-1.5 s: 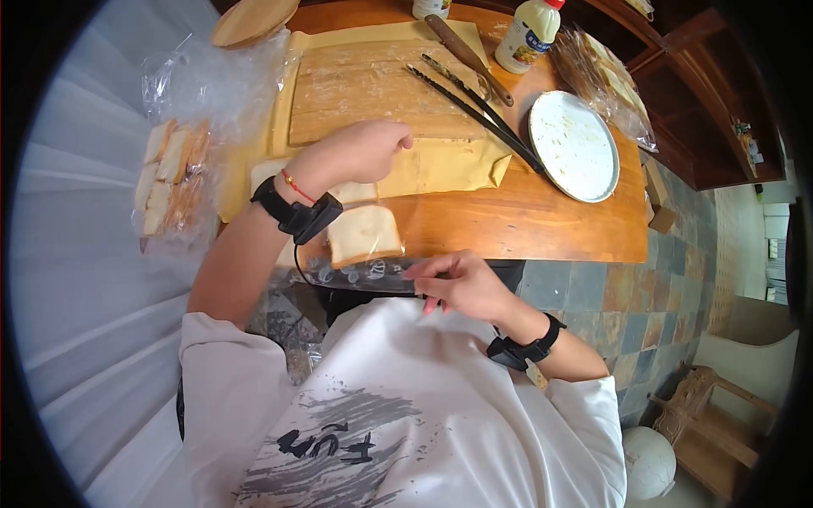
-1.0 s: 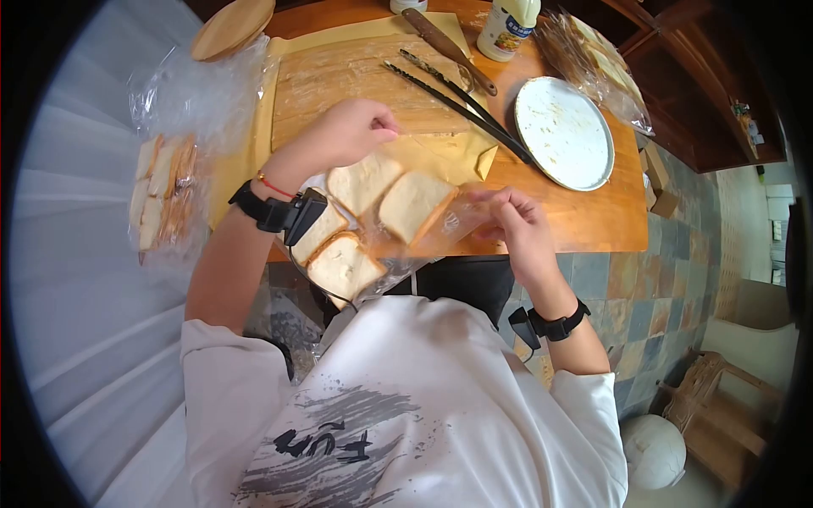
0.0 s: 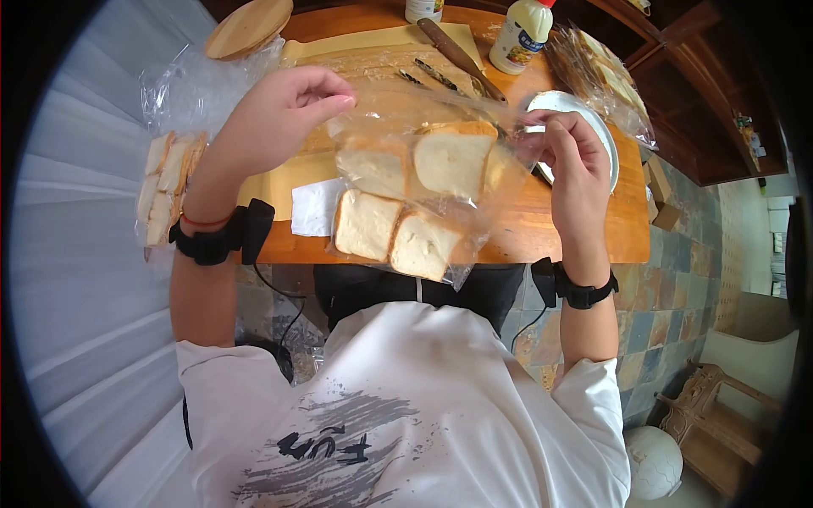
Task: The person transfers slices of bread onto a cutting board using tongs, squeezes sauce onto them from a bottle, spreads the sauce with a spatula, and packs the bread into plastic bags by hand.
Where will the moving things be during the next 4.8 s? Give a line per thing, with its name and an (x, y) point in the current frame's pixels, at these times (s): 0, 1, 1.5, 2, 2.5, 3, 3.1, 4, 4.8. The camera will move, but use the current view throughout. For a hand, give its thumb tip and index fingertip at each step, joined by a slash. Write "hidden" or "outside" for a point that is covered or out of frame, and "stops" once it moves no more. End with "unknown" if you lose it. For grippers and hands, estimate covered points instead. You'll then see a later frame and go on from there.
clear plastic bag with four sandwiches: (409, 197) (411, 203) (403, 205) (379, 178) (363, 175) (375, 177) (378, 176) (385, 148) (387, 151)
left hand: (348, 101)/(346, 104) (333, 100)/(335, 98) (326, 101)/(327, 100) (327, 94)/(326, 100) (303, 101)/(305, 104) (325, 110)/(332, 105) (326, 109)/(336, 108) (278, 85)/(300, 91) (263, 93)/(291, 96)
right hand: (554, 121)/(536, 129) (561, 174)/(554, 177) (560, 150)/(549, 153) (481, 106)/(468, 104) (431, 123)/(430, 110) (451, 101)/(444, 107) (457, 100)/(450, 107) (526, 100)/(510, 94) (547, 114)/(533, 105)

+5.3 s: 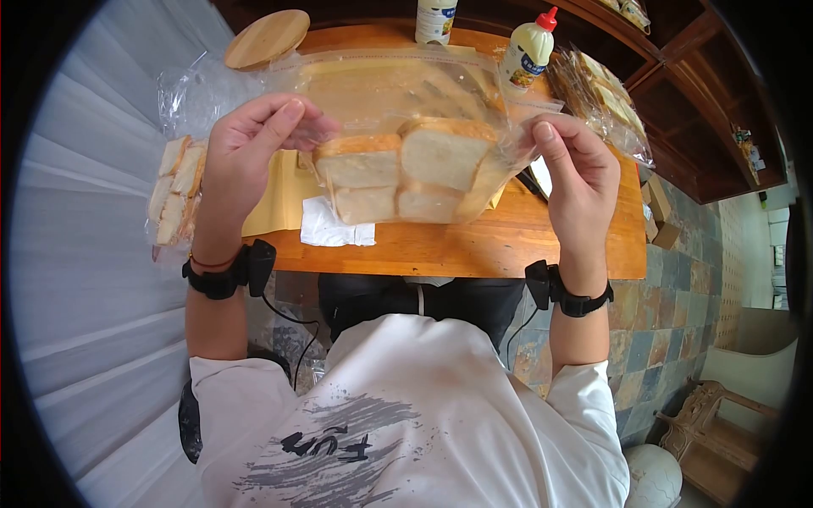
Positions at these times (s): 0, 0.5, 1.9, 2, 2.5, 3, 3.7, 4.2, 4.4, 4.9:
clear plastic bag with four sandwiches: (401, 165) (403, 165) (392, 168) (392, 167) (393, 165) (395, 171) (393, 172) (345, 165) (243, 121) (135, 119)
right hand: (539, 129)/(526, 123) (539, 130)/(527, 122) (514, 135)/(494, 138) (515, 130)/(497, 127) (493, 131)/(485, 116) (510, 132)/(494, 128) (494, 138)/(493, 137) (474, 105)/(472, 100) (349, 39)/(349, 36) (123, 113)/(124, 109)

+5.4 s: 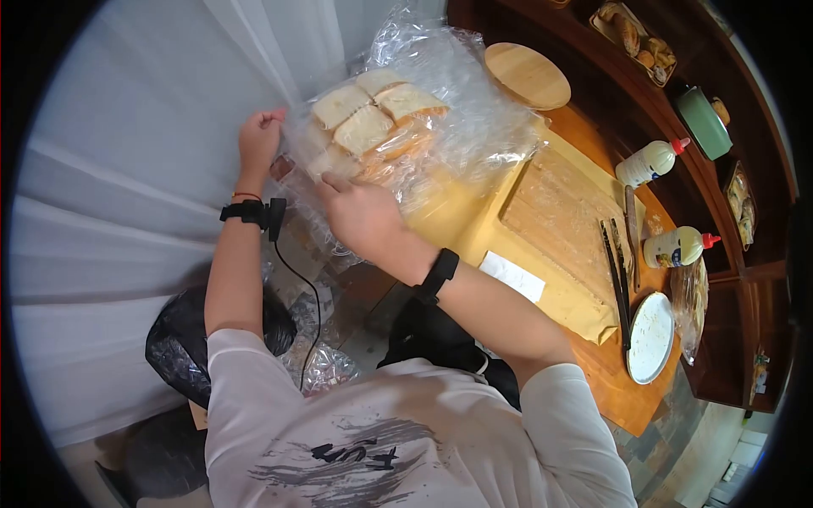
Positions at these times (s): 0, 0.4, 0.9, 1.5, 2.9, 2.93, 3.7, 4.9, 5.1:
clear plastic bag with four sandwiches: (362, 121) (364, 115) (363, 114) (365, 114) (368, 115) (367, 113) (395, 118) stops
black tongs: (619, 282) (619, 282) (619, 282) (619, 282) (619, 282) (619, 282) (619, 282) (628, 310) (629, 314)
left hand: (274, 119)/(280, 118) (266, 130)/(273, 125) (285, 119)/(264, 138) (296, 129)/(289, 154) (294, 152)/(292, 160) (293, 155)/(292, 162) (289, 122)/(282, 132) (696, 319)/(692, 310) (699, 327)/(698, 313)
right hand: (336, 206)/(324, 190) (327, 225)/(317, 216) (384, 138)/(404, 112) (412, 115)/(432, 115) (446, 122)/(444, 123) (445, 123)/(442, 124) (701, 232)/(689, 240) (621, 320)/(619, 316) (631, 343)/(631, 336)

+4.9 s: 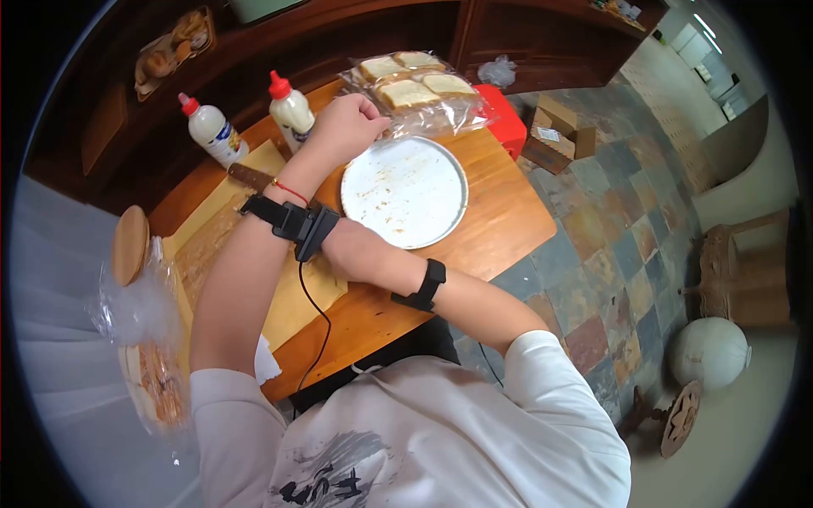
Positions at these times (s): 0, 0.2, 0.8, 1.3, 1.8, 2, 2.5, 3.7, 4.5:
black tongs: (327, 235) (331, 236) (507, 202) (471, 169) (460, 157) (455, 150) (451, 143) (510, 213) (252, 293)
slice of white bread: hidden hidden hidden hidden hidden hidden hidden (471, 138) (209, 269)
left hand: (387, 121)/(373, 124) (407, 114)/(387, 112) (417, 106)/(413, 101) (412, 89)/(411, 90) (415, 86)/(415, 88) (419, 81)/(416, 82) (414, 83)/(409, 84) (255, 210)/(258, 212) (192, 332)/(199, 332)
right hand: (333, 250)/(331, 246) (364, 248)/(359, 240) (535, 247)/(524, 240) (491, 196)/(483, 197) (470, 164)/(462, 176) (464, 147)/(452, 159) (462, 145)/(448, 152) (529, 241)/(512, 240) (256, 305)/(262, 316)

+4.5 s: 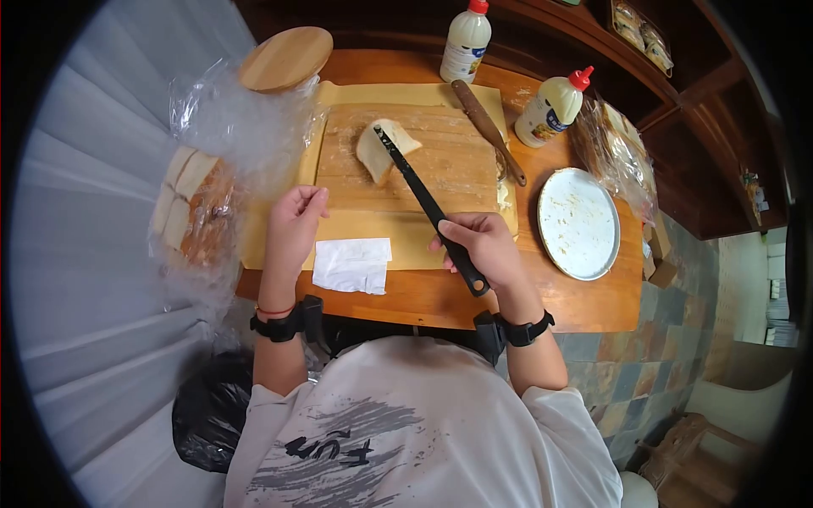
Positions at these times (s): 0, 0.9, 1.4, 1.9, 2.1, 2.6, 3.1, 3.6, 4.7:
black tongs: (429, 207) (447, 192) (424, 199) (408, 200) (429, 180) (597, 227) (590, 214) hidden (578, 220)
slice of white bread: (385, 149) (417, 138) (404, 152) stops
mayonnaise squeeze bottle with red nozzle: (550, 110) (550, 110) (550, 110) (550, 110) (550, 110) (550, 110) (550, 110) (550, 110) (451, 127)
left hand: (323, 192)/(326, 198) (321, 192)/(326, 200) (320, 194)/(325, 200) (320, 193)/(325, 201) (319, 193)/(325, 201) (311, 178)/(324, 185) (363, 100)/(378, 110) (389, 72)/(403, 83) (435, 143)/(437, 97)
right hand: (444, 224)/(435, 236) (456, 239)/(468, 220) (438, 242)/(446, 241) (427, 237)/(432, 235) (448, 230)/(455, 216) (592, 263)/(595, 256) (587, 245)/(596, 247) (549, 116)/(573, 112) (476, 103)/(452, 101)

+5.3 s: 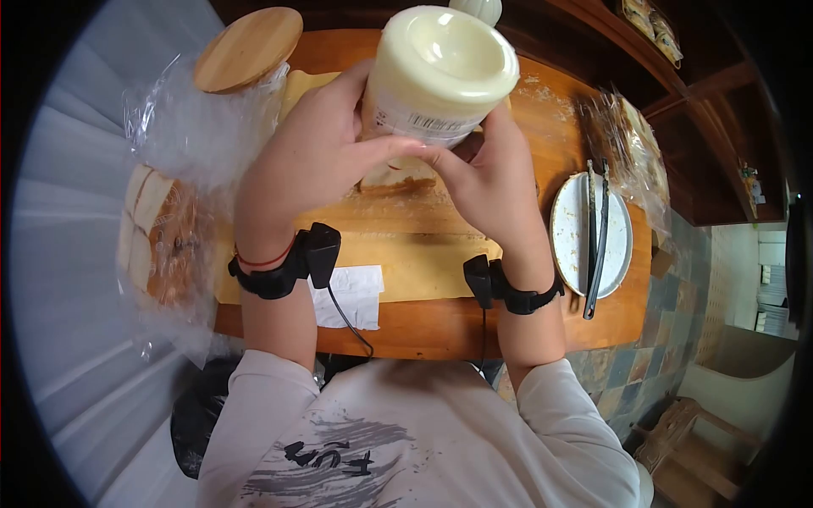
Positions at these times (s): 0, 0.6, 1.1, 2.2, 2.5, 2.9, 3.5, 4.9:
mayonnaise squeeze bottle with red nozzle: (434, 86) (432, 88) (434, 86) (430, 89) (422, 66) (346, 44) (349, 50) (422, 73)
left hand: (423, 146)/(409, 83) (419, 138)/(403, 79) (423, 134)/(403, 76) (421, 129)/(405, 77) (409, 125)/(401, 81) (376, 91)/(357, 36) (376, 68)/(366, 37) (419, 103)/(403, 67)
right hand: (417, 151)/(444, 96) (411, 140)/(439, 86) (419, 137)/(441, 89) (427, 136)/(449, 98) (447, 143)/(484, 79) (465, 438)/(509, 437) (476, 416)/(537, 422) (438, 159)/(461, 95)

